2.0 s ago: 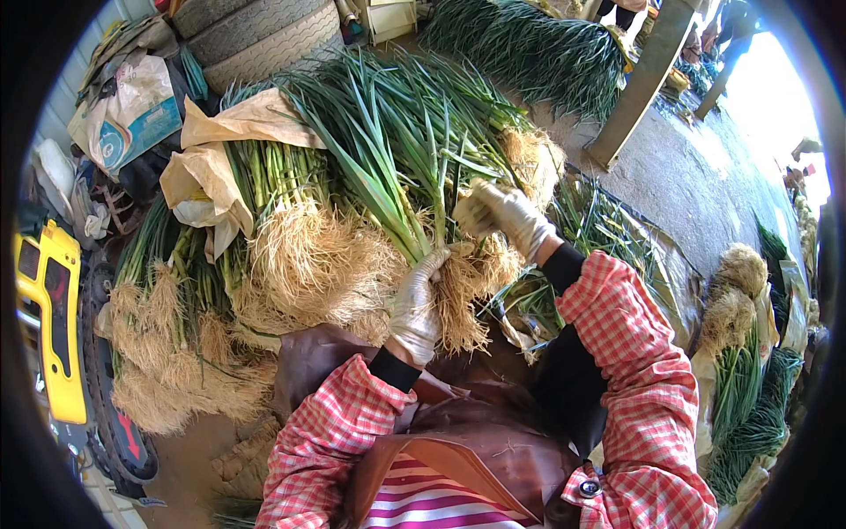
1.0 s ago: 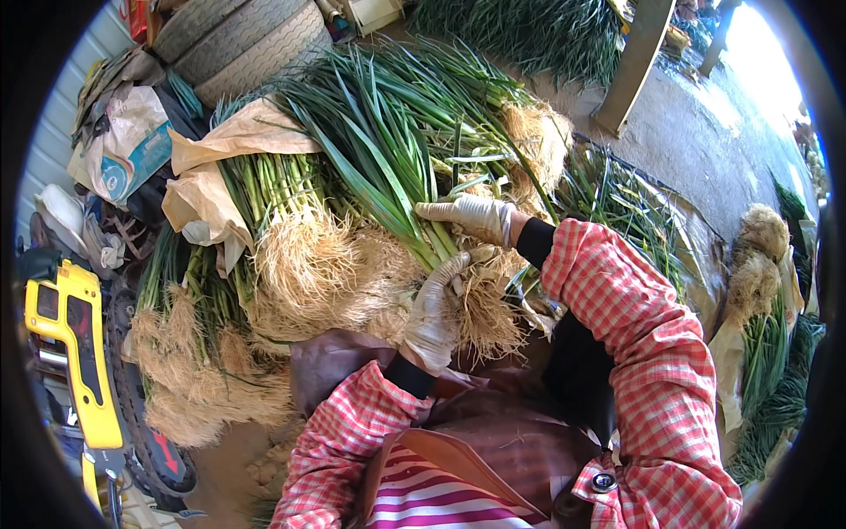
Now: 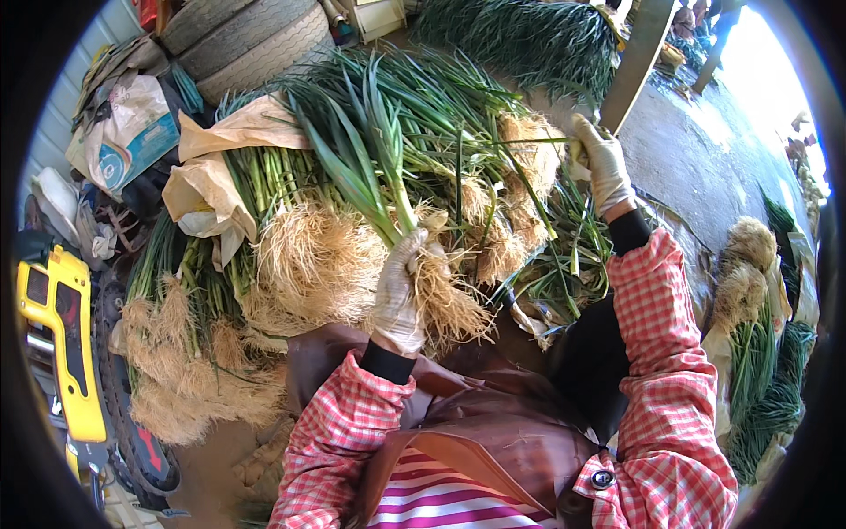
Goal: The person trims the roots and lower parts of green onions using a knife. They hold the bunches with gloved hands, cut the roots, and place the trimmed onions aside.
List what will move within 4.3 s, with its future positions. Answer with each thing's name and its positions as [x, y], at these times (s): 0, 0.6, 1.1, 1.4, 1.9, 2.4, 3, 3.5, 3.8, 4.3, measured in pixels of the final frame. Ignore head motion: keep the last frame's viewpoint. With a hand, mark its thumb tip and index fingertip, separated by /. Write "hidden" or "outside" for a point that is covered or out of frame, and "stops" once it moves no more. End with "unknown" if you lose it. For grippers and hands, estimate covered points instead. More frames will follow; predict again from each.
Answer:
bunch of green onions: [387, 205] [386, 206] [391, 196] [388, 198] [391, 202] [395, 197] [383, 182] [381, 188] [390, 192] [400, 195]
thin green onion with bent leaves: hidden [503, 144] [518, 126] [573, 113] [653, 154] hidden hidden hidden hidden hidden
single green onion: hidden hidden hidden hidden hidden hidden hidden [448, 152] [432, 189] [443, 193]
left hand: [418, 233]/[438, 220] [429, 237]/[442, 226] [426, 236]/[446, 232] [428, 232]/[446, 229] [425, 224]/[436, 226] [426, 226]/[434, 226] [423, 229]/[437, 208] [430, 230]/[443, 223] [422, 233]/[442, 230] [431, 239]/[447, 238]
right hand: [577, 120]/[575, 142] [515, 180]/[529, 153] [512, 133]/[510, 136] [576, 131]/[563, 136] [650, 173]/[634, 169] [631, 272]/[635, 277] [507, 183]/[513, 180] [489, 191]/[493, 185] [449, 260]/[446, 241] [431, 229]/[443, 239]

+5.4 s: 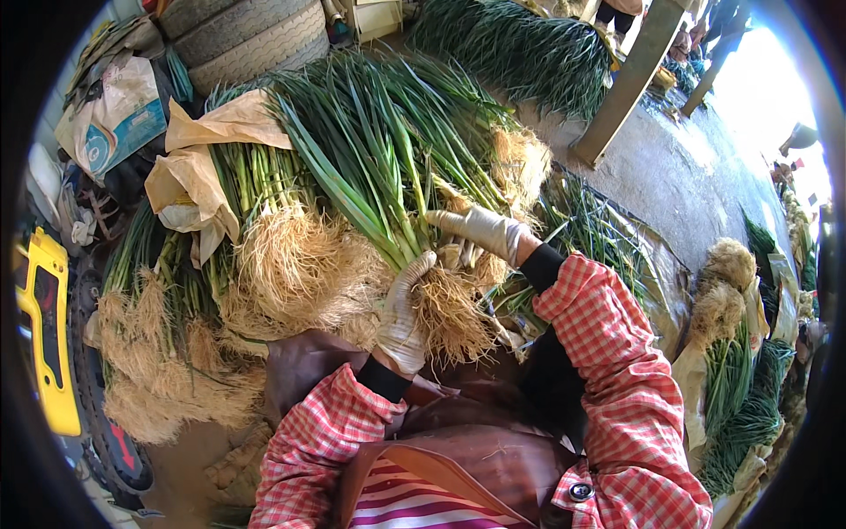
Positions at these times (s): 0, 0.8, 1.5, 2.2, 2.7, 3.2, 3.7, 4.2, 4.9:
bunch of green onions: [389, 227] [398, 229] [397, 230] [398, 222] [384, 224] [385, 221] [403, 205] [388, 209] [391, 213]
single green onion: [419, 205] [417, 196] [427, 194] [420, 191] [410, 184] [405, 186] hidden hidden hidden
left hand: [424, 262]/[446, 256] [431, 269]/[451, 259] [425, 261]/[445, 259] [421, 253]/[441, 250] [413, 262]/[438, 262] [402, 255]/[425, 258] [424, 264]/[442, 260] [422, 270]/[439, 271] [426, 269]/[438, 263]
right hand: [432, 215]/[438, 238] [417, 211]/[417, 229] [436, 251]/[438, 257] [622, 200]/[634, 192] [413, 217]/[402, 209] [453, 254]/[453, 256] [576, 201]/[581, 196] [404, 215]/[417, 232] [407, 211]/[416, 225]

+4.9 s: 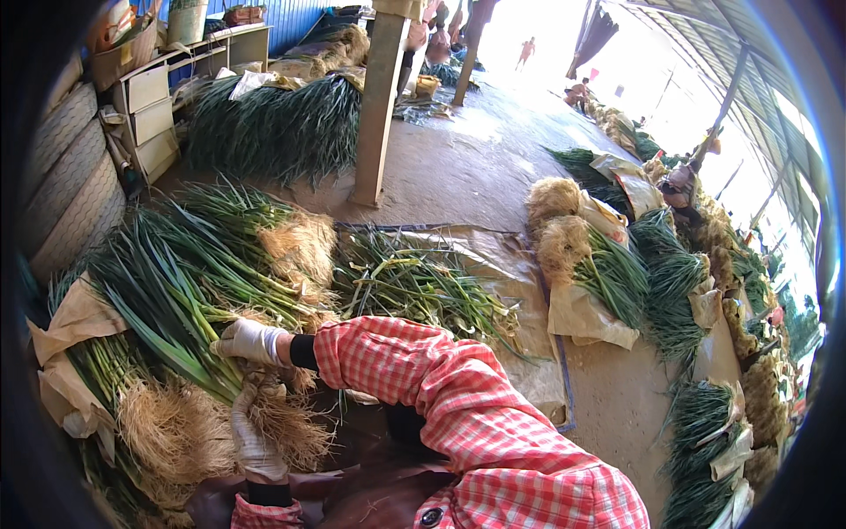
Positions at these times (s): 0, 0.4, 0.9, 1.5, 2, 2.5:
right hand: [213, 349]/[229, 354] [213, 343]/[226, 353] [234, 354]/[237, 358] [240, 354]/[244, 356] [256, 375]/[264, 364] [256, 389]/[264, 378]

